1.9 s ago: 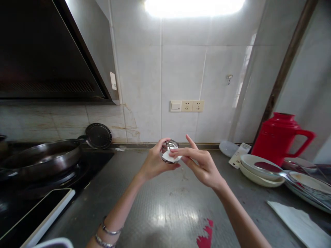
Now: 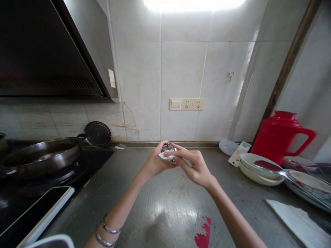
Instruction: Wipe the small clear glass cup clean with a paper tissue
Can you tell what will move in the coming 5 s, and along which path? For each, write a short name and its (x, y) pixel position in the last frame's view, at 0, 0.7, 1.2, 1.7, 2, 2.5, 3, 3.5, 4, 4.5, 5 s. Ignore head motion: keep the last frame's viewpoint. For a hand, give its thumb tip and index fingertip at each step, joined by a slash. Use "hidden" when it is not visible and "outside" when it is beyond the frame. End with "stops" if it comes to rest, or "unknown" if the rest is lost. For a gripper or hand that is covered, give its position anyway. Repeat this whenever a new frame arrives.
small folded white tissue: (165, 156) (172, 137) (174, 137) (177, 140) (182, 140) (174, 146) (171, 143) (168, 150) (163, 156) (177, 140) (171, 144)
left hand: (178, 164)/(171, 144) (180, 164)/(171, 136) (179, 174)/(164, 131) (179, 170)/(173, 140) (179, 169)/(171, 139) (177, 166)/(170, 140) (178, 170)/(172, 142) (176, 166)/(170, 140) (175, 165)/(168, 139) (182, 171)/(175, 143) (179, 162)/(170, 140)
right hand: (176, 157)/(164, 155) (178, 149)/(174, 139) (176, 148)/(174, 137) (180, 140)/(172, 139) (185, 142)/(179, 137) (185, 154)/(174, 147) (181, 152)/(172, 143) (181, 159)/(168, 153) (176, 165)/(160, 161) (184, 144)/(177, 138) (182, 153)/(171, 148)

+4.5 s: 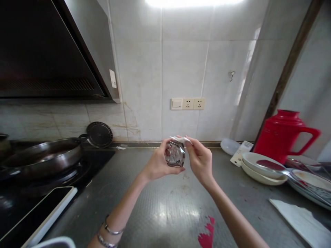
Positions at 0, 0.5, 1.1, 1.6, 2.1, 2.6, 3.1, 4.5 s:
small clear glass cup: (175, 154) (168, 148) (170, 150) (171, 152) (167, 150) (171, 153) (170, 154) (169, 149)
small folded white tissue: (179, 140) (173, 144) (174, 144) (175, 143) (172, 149) (183, 140) (172, 146) (175, 143)
left hand: (185, 171)/(177, 143) (182, 161)/(172, 140) (184, 161)/(174, 144) (183, 165)/(175, 147) (180, 163)/(171, 147) (183, 170)/(174, 151) (182, 168)/(175, 148) (182, 161)/(172, 148)
right hand: (187, 144)/(180, 138) (185, 153)/(174, 148) (185, 153)/(175, 149) (185, 150)/(176, 145) (182, 157)/(173, 155) (187, 143)/(181, 137) (180, 158)/(170, 150) (183, 153)/(175, 145)

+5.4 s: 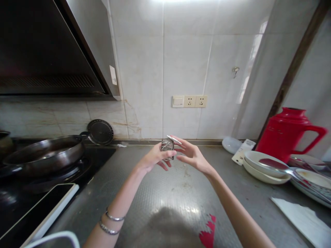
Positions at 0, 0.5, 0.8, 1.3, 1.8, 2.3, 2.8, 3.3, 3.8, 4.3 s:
small clear glass cup: (168, 148) (169, 149) (174, 147) (173, 149) (173, 150) (172, 150) (173, 150) (175, 151) (172, 151) (176, 153)
small folded white tissue: (172, 138) (174, 140) (180, 136) (177, 138) (179, 137) (173, 139) (176, 141) (180, 139) (176, 144) (183, 137)
left hand: (177, 153)/(176, 148) (178, 152)/(178, 149) (183, 169)/(168, 137) (178, 167)/(171, 133) (179, 166)/(175, 138) (178, 164)/(173, 137) (176, 162)/(173, 138) (177, 164)/(177, 139) (176, 164)/(174, 139) (178, 167)/(176, 142)
right hand: (176, 157)/(172, 137) (171, 162)/(170, 137) (175, 153)/(175, 134) (175, 150)/(172, 138) (183, 138)/(175, 136) (180, 148)/(172, 138) (184, 150)/(175, 140) (184, 143)/(178, 137) (183, 154)/(173, 150) (187, 138)/(181, 135)

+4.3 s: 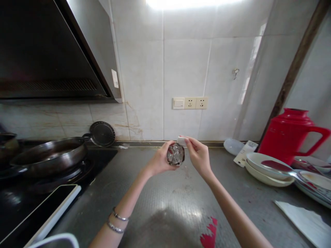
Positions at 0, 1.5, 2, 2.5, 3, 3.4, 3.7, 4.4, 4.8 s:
small clear glass cup: (176, 154) (168, 170) (170, 171) (168, 169) (171, 171) stops
small folded white tissue: (183, 139) (172, 163) (180, 159) (172, 166) (176, 162) (170, 166) (182, 156) (169, 170) (179, 159)
left hand: (179, 168)/(176, 144) (177, 179)/(170, 164) (178, 184)/(170, 165) (176, 177)/(168, 164) (176, 183)/(170, 163) (177, 182)/(170, 164) (178, 180)/(171, 168) unknown
right hand: (186, 140)/(181, 137) (174, 171)/(168, 165) (183, 161)/(178, 158) (175, 170)/(170, 165) (179, 164)/(174, 159) (174, 174)/(166, 171) (185, 159)/(180, 157) (173, 176)/(165, 173) (182, 161)/(177, 160)

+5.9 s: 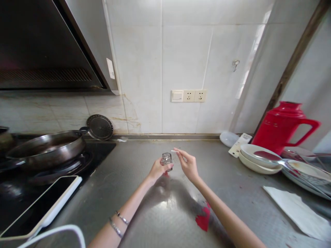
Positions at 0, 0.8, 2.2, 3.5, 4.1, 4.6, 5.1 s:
small folded white tissue: (174, 152) (176, 156) (176, 153) (168, 159) (175, 153) (165, 160) (176, 154)
left hand: (174, 164)/(170, 163) (173, 163)/(169, 161) (177, 179)/(165, 153) (175, 176)/(169, 158) (173, 177)/(168, 157) (173, 176)/(169, 159) (175, 173)/(167, 158)
right hand: (178, 154)/(174, 150) (179, 154)/(175, 154) (174, 155)/(171, 156) (174, 161)/(168, 159) (177, 156)/(172, 153) (171, 167)/(163, 162) (179, 159)/(173, 155)

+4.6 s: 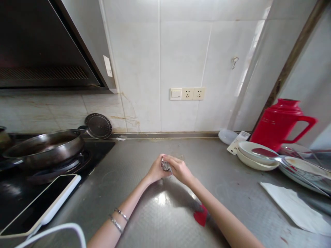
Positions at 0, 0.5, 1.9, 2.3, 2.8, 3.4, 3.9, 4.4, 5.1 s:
small folded white tissue: (163, 158) (174, 152) (168, 163) (166, 163) (178, 154) (173, 155) stops
left hand: (172, 173)/(168, 157) (173, 171)/(166, 156) (174, 173)/(168, 156) (173, 172)/(167, 157) (176, 173)/(169, 157) (174, 168)/(162, 151) (175, 178)/(165, 151) (175, 174)/(168, 154) (176, 175)/(170, 154)
right hand: (170, 165)/(161, 160) (177, 157)/(172, 153) (173, 163)/(164, 160) (173, 166)/(162, 164) (179, 150)/(177, 150) (170, 161)/(168, 152) (172, 158)/(168, 155) (174, 155)/(169, 153) (176, 159)/(170, 154)

